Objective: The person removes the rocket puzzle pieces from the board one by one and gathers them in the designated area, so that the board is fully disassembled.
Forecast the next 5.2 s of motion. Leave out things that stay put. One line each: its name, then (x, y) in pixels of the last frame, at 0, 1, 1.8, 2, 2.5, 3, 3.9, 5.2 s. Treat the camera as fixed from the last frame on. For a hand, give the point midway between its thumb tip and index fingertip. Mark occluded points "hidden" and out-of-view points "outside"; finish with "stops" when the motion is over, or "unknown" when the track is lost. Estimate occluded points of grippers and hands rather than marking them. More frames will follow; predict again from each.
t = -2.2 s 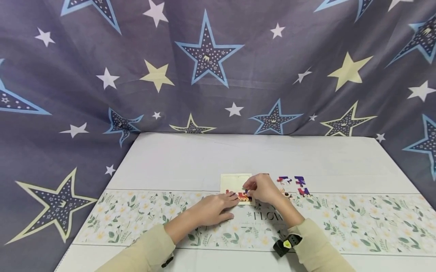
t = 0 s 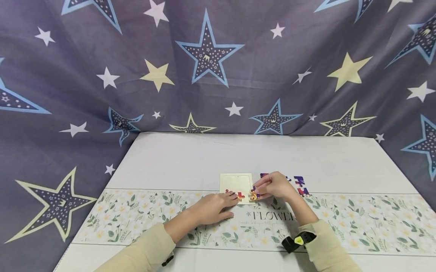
purple and yellow puzzle piece: (255, 196) (292, 200) (307, 205) stops
right hand: (250, 188) (287, 195) (304, 201) (304, 201) (280, 194) (253, 190) (238, 194) (235, 193)

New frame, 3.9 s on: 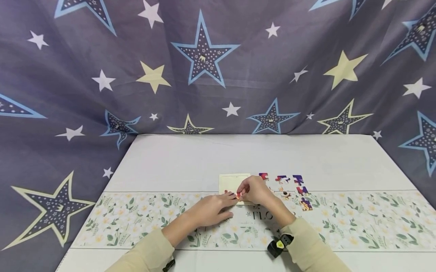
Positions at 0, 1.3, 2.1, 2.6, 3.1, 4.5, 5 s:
red and purple puzzle piece: (238, 196) (235, 197) (235, 197) (241, 196) (263, 200) (290, 206) (290, 206)
right hand: (236, 195) (233, 194) (232, 193) (239, 192) (259, 196) (286, 201) (280, 197)

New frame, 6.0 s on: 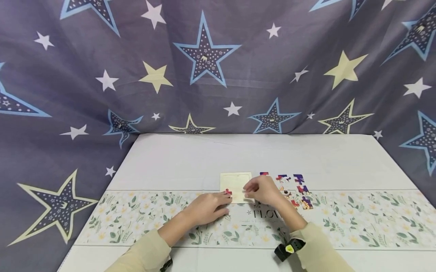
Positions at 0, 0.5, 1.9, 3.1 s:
left hand: (227, 205) (226, 205) (221, 186) (222, 186)
right hand: (241, 192) (230, 196) (224, 191) (230, 189)

